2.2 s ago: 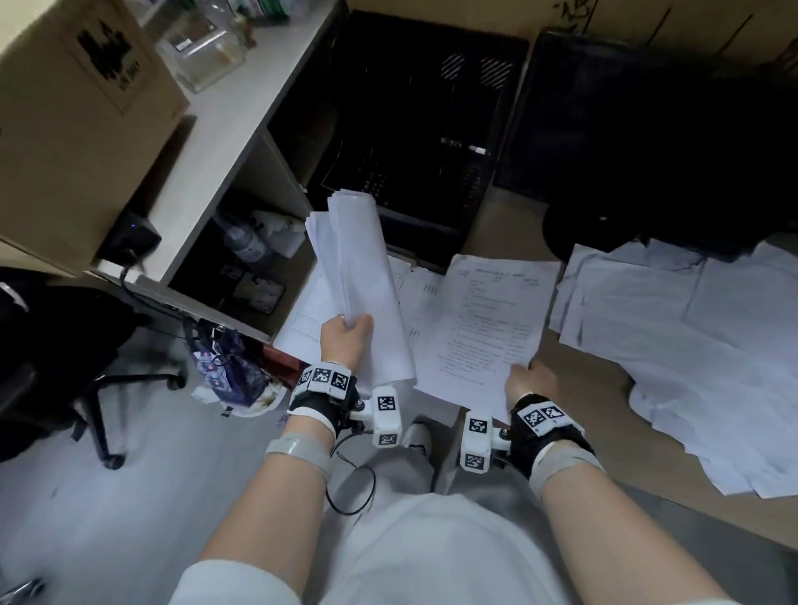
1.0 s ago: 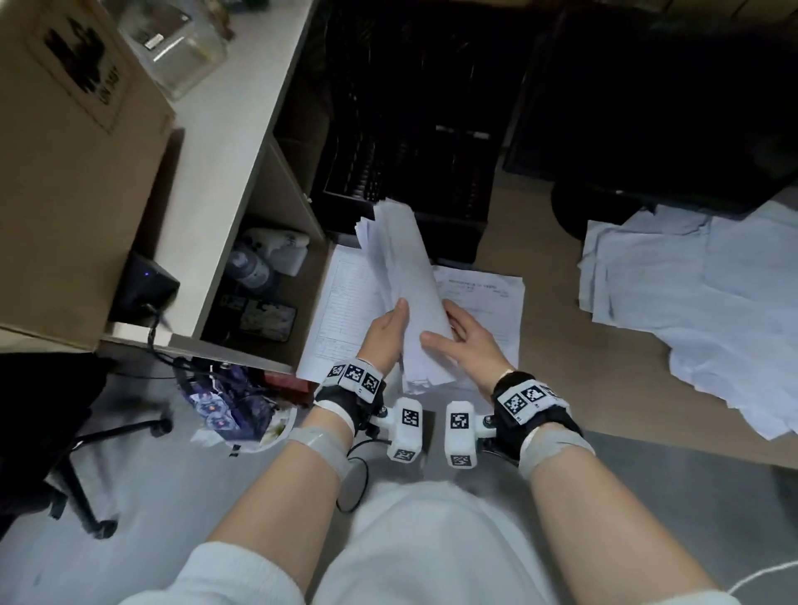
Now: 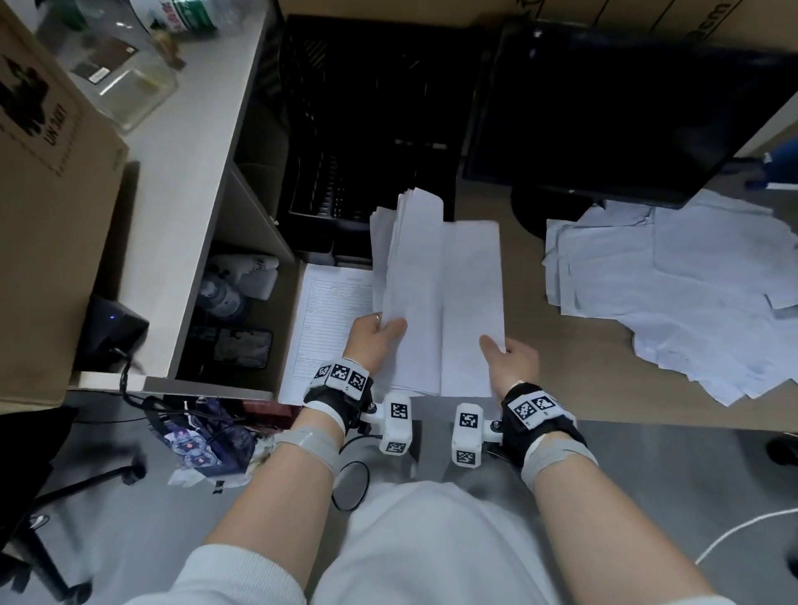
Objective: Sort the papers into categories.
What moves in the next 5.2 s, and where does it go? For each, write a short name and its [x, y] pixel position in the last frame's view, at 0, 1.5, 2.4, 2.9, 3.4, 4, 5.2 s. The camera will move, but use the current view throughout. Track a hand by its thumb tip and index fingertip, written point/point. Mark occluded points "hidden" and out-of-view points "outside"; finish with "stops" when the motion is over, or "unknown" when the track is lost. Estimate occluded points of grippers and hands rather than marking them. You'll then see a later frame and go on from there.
curled bundle of white papers: [411, 289] [505, 269] [519, 278] [500, 298] [330, 322] [291, 313] [459, 294]
blank white sheet: [473, 306] [559, 322] stops
sheet with faint printed table: hidden hidden [548, 289] [526, 303] [409, 323] [362, 325] [333, 337]
left hand: [403, 324]/[395, 334] [529, 312]/[501, 322] [523, 300]/[506, 324] [491, 326]/[494, 346] [331, 347]/[335, 371] [283, 340]/[280, 366] [494, 338]/[474, 339]
right hand: [486, 335]/[494, 341] [535, 324]/[536, 303] [581, 299]/[567, 318] [568, 320]/[564, 322] [454, 351]/[451, 353] [364, 355]/[375, 362] [478, 344]/[476, 320]

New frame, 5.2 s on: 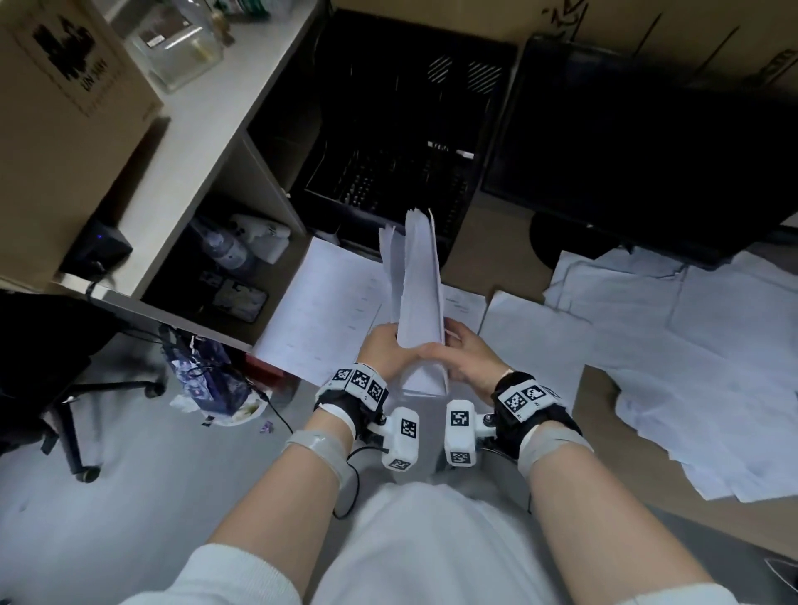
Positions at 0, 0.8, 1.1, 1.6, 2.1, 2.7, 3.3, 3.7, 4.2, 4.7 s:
curled bundle of white papers: [418, 296] [381, 276] [424, 273] [495, 291] [477, 304] [480, 315] [439, 295] [438, 301] [435, 301] [435, 280]
blank white sheet: hidden [430, 286] [472, 297] [571, 331] [548, 363] [561, 358] stops
few blank white sheets: hidden hidden hidden hidden hidden hidden hidden [480, 307] [493, 318] [472, 296]
left hand: [439, 347]/[424, 344] [378, 312]/[372, 319] [414, 311]/[413, 314] [484, 333]/[482, 335] [469, 340]/[461, 345] [472, 338]/[470, 346] [430, 308]/[432, 321] [432, 336]/[428, 338] [426, 346]/[425, 346] [439, 325]/[433, 328]
right hand: [419, 348]/[429, 325] [451, 366]/[446, 359] [491, 362]/[484, 362] [553, 407]/[562, 409] [556, 433]/[560, 430] [522, 376]/[534, 362] [432, 332]/[445, 317] [485, 324]/[472, 340] [491, 333]/[517, 367] [468, 326]/[474, 341]

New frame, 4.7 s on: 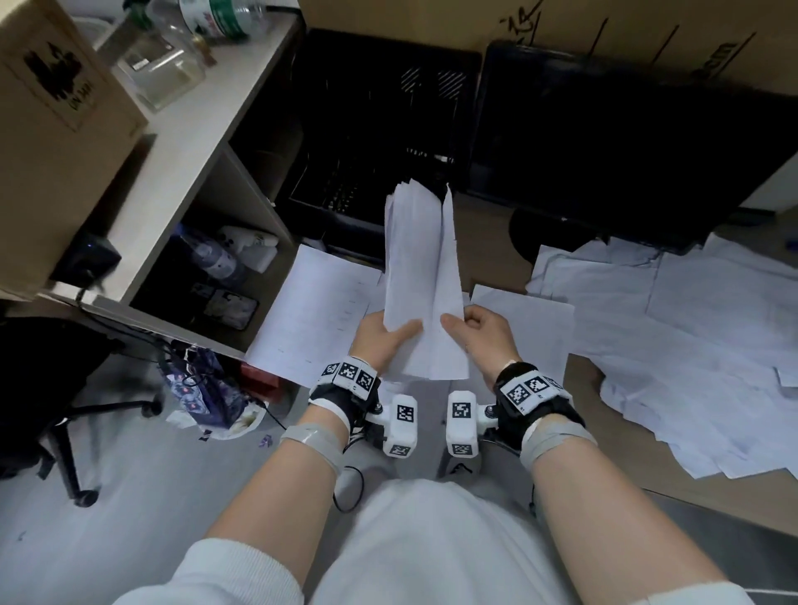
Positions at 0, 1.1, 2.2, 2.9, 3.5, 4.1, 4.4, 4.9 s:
curled bundle of white papers: [413, 274] [404, 282] [461, 289] [457, 288] [448, 287] [454, 271] [439, 270] [412, 270]
few blank white sheets: [449, 287] [455, 297] [511, 310] [523, 351] [514, 359] [529, 340] stops
left hand: [419, 316]/[414, 320] [394, 315]/[387, 337] [443, 339]/[444, 335] [448, 337]/[447, 332] [440, 334]/[439, 328] [449, 329]/[433, 323] [407, 300]/[396, 329] [384, 299]/[381, 326]
right hand: [447, 317]/[454, 330] [468, 291]/[465, 308] [500, 330]/[520, 303] [553, 382]/[572, 385] [549, 386]/[563, 386] [456, 301]/[474, 293] [439, 299]/[442, 297] [438, 305]/[428, 309]

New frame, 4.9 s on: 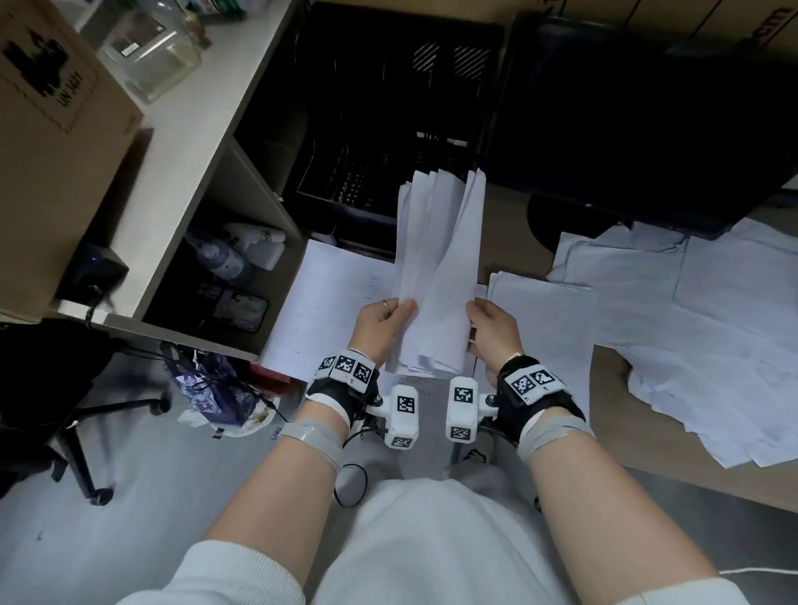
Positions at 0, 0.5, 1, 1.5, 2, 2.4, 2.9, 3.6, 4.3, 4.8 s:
curled bundle of white papers: [438, 268] [421, 273] [437, 263] [415, 278] [468, 298] [512, 308] [398, 312] [287, 248] [276, 273] [255, 277]
blank white sheet: hidden [470, 274] [482, 266] [474, 301] [536, 356] [548, 347] stops
printed form sheet with grid: hidden hidden hidden hidden hidden hidden [441, 327] [379, 264] [374, 277] [337, 308]
left hand: [411, 301]/[407, 328] [413, 302]/[416, 316] [429, 304]/[432, 317] [400, 319]/[405, 326] [464, 341]/[452, 342] [488, 370]/[466, 357] [382, 345]/[379, 347] [284, 288]/[285, 292] [282, 313]/[282, 316] [253, 320]/[252, 322]
right hand: [466, 304]/[456, 309] [499, 301]/[492, 303] [506, 299]/[504, 303] [499, 331]/[505, 331] [571, 389]/[580, 399] [495, 313]/[500, 324] [452, 330]/[452, 339] [433, 301]/[432, 283] [444, 269]/[441, 277] [385, 322]/[383, 334]

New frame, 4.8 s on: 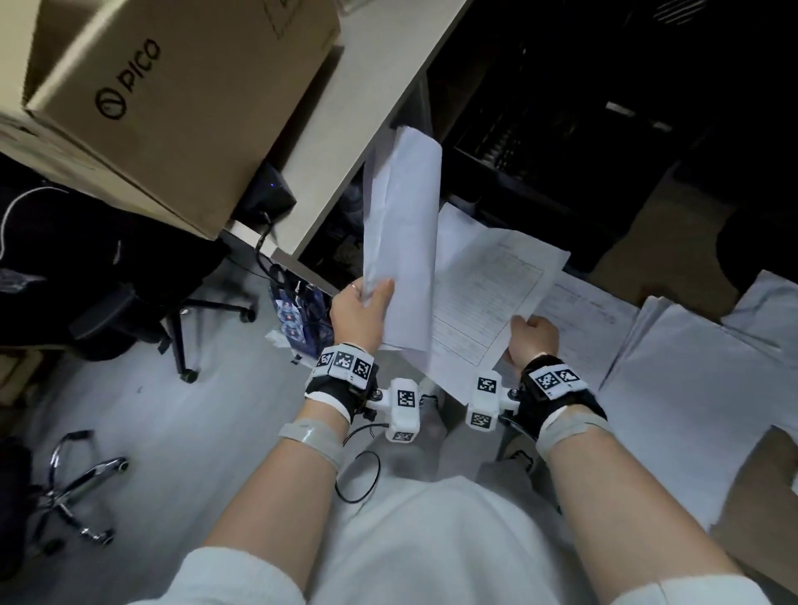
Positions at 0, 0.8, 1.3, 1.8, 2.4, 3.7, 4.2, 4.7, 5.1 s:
curled bundle of white papers: [403, 237] [438, 244] [485, 280] [524, 293] [477, 273] [542, 307] [571, 332] [580, 351] [670, 375]
printed form sheet with grid: [486, 297] [423, 282] stops
sheet with lines of text: hidden hidden hidden hidden [545, 304] [533, 329] stops
left hand: [389, 283]/[386, 284] [413, 274]/[409, 292] [448, 308]/[442, 329] [487, 337]/[493, 322] [457, 303]/[458, 310] [521, 351]/[485, 356] [510, 336]/[498, 347] [537, 367]/[550, 356] [581, 387]/[599, 370]
right hand: [516, 320]/[511, 332] [462, 263]/[470, 261] [545, 313]/[538, 319] [576, 295]/[575, 335] [575, 341]/[568, 343] [562, 341]/[578, 339] [602, 384]/[605, 387] [634, 366]/[601, 378] [690, 437]/[693, 454]

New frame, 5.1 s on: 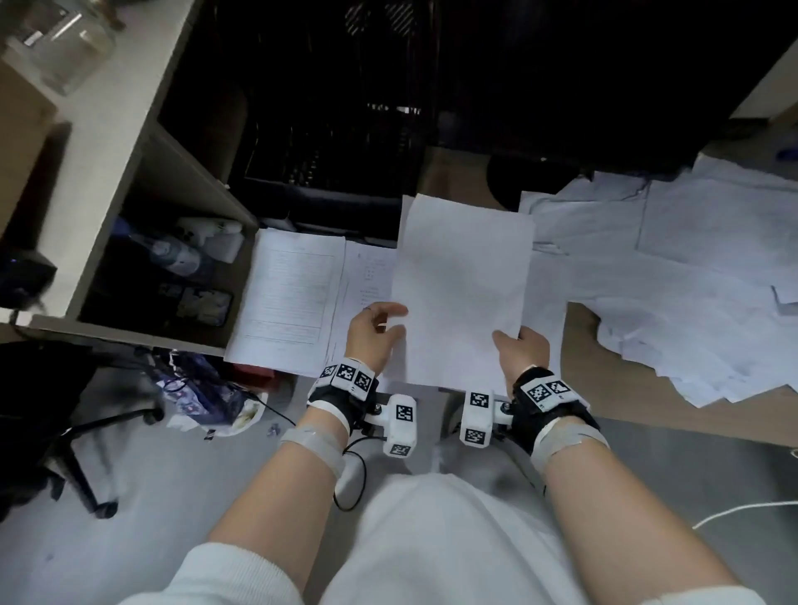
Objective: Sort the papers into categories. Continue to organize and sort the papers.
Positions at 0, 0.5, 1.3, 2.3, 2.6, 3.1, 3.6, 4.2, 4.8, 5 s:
curled bundle of white papers: [461, 293] [515, 318] [515, 304] stops
left hand: [399, 331]/[405, 312] [462, 330]/[456, 319] [575, 272]/[567, 264] [755, 269]/[683, 260] [679, 267]/[620, 255] [699, 259]/[650, 252] [693, 264]/[632, 232] [703, 248]/[638, 211] [720, 249]/[652, 226] [687, 260]/[641, 262]
right hand: [497, 334]/[501, 346] [557, 355]/[561, 363] [634, 299]/[642, 294] outside outside [784, 284]/[796, 289] outside outside outside [789, 298]/[796, 310]

